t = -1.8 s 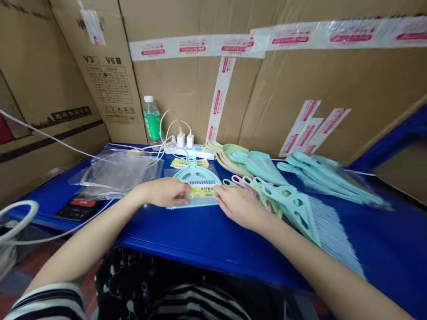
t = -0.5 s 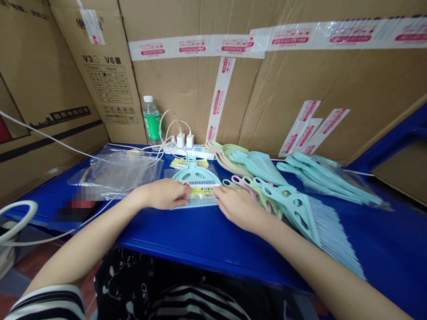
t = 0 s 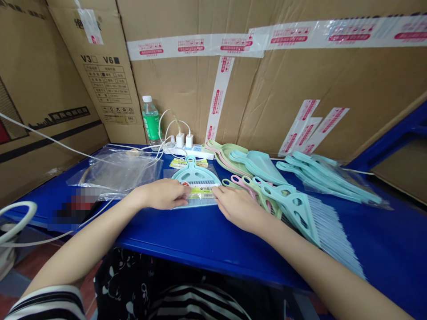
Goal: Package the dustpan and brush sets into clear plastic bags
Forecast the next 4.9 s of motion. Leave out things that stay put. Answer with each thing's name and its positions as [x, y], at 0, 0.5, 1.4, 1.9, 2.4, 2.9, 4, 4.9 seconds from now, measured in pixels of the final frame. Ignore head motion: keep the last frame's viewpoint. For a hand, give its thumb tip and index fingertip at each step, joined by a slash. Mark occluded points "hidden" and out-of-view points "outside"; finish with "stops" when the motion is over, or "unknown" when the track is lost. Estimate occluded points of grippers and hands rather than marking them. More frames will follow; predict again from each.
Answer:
right hand: [219, 198]/[214, 199] [219, 199]/[214, 199] [219, 199]/[213, 200] [225, 199]/[215, 201] [222, 198]/[215, 197] [223, 198]/[215, 189] [216, 201]/[203, 199] [215, 202]/[201, 199]

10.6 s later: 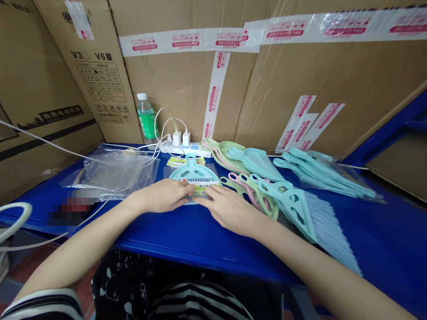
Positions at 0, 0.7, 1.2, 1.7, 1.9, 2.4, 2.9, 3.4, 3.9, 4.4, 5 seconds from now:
left hand: [184, 201]/[186, 200] [185, 201]/[186, 201] [186, 201]/[186, 200] [186, 202]/[186, 200] [186, 201]/[186, 200] [186, 201]/[188, 202] [186, 200]/[177, 202] [173, 194]/[173, 198] [175, 197]/[195, 203] [172, 194]/[186, 203] [167, 191]/[178, 200]
right hand: [210, 206]/[194, 201] [210, 206]/[194, 202] [211, 206]/[194, 201] [210, 206]/[194, 202] [210, 207]/[194, 201] [210, 206]/[193, 202] [213, 203]/[206, 206] [220, 201]/[219, 207] [209, 207]/[202, 205] [221, 204]/[217, 209] [230, 200]/[225, 206]

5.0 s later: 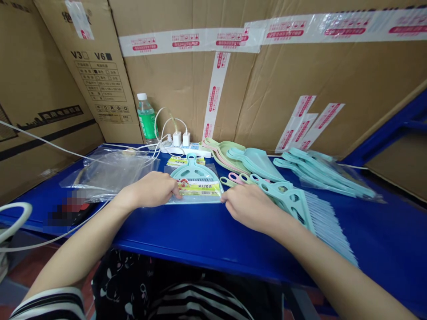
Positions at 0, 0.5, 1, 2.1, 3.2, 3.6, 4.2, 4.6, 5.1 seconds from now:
left hand: [168, 191]/[178, 200] [164, 188]/[173, 197] [171, 186]/[167, 195] [171, 190]/[178, 200] [176, 191]/[183, 199] [176, 192]/[184, 198] [178, 193]/[184, 197] stops
right hand: [231, 200]/[225, 206] [229, 199]/[226, 206] [212, 209]/[197, 205] [214, 199]/[205, 200] [214, 210]/[204, 202] [214, 210]/[209, 204] stops

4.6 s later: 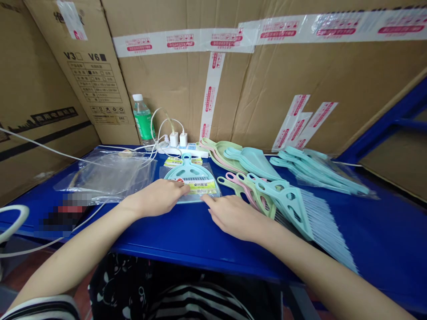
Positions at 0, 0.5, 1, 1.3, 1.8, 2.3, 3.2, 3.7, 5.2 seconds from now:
left hand: [174, 194]/[181, 197] [176, 196]/[181, 198] [176, 196]/[181, 197] [176, 196]/[182, 198] [176, 196]/[181, 198] [175, 196]/[180, 198] [175, 197]/[181, 198] [174, 197]/[180, 199] [180, 198]/[194, 197]
right hand: [211, 209]/[206, 207] [212, 209]/[205, 208] [212, 210]/[205, 208] [212, 210]/[205, 208] [212, 209]/[205, 207] [212, 210]/[205, 208] [212, 210]/[205, 208] [213, 210]/[204, 207] [207, 208]/[196, 204]

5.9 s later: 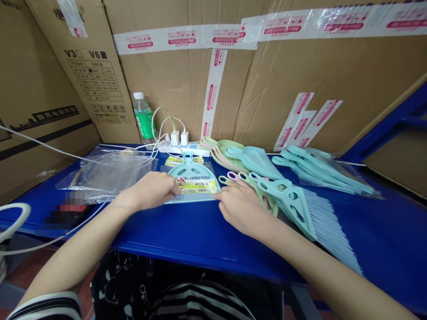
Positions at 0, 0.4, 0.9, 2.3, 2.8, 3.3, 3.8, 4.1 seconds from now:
bagged light blue dustpan and brush set with yellow label: [190, 178] [190, 177] [189, 178] hidden hidden hidden [351, 211] [355, 210]
stack of pastel hand brushes: [291, 207] [291, 207] [291, 207] [291, 207] [297, 212] [280, 208] [259, 198] [254, 197]
left hand: [170, 194]/[176, 199] [172, 191]/[173, 197] [180, 178]/[173, 167] [208, 208]/[225, 206] [281, 213]/[288, 191] [259, 195]/[270, 187] [239, 190]/[250, 182] [233, 186]/[246, 181]
right hand: [223, 200]/[218, 207] [222, 194]/[219, 197] [218, 190]/[220, 195] unknown

